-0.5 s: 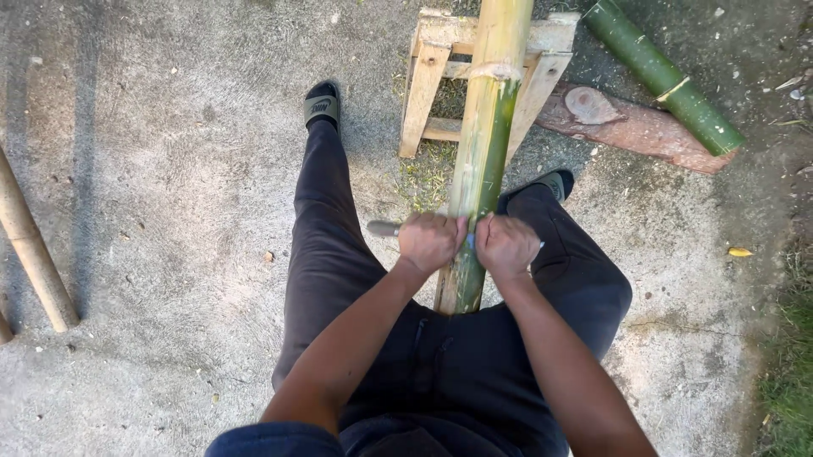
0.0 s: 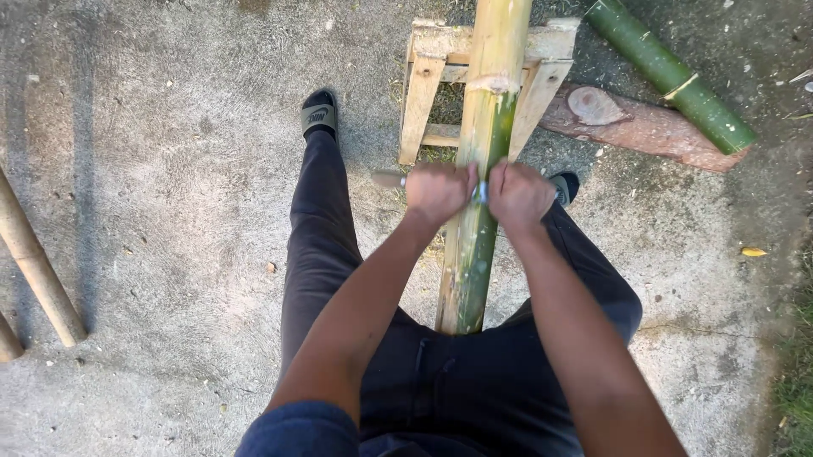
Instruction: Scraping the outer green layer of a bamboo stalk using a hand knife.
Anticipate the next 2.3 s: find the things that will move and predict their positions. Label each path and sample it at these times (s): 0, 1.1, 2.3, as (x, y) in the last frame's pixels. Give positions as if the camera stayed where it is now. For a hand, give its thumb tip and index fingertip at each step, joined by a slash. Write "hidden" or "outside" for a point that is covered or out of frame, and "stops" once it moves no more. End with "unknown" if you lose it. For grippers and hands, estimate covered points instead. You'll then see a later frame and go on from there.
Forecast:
hand knife with wooden handle: (465, 188) (477, 105) (464, 222)
left hand: (476, 166)/(456, 189) (486, 78)/(467, 101) (475, 202)/(455, 219)
right hand: (500, 160)/(504, 188) (510, 76)/(510, 101) (496, 198)/(500, 221)

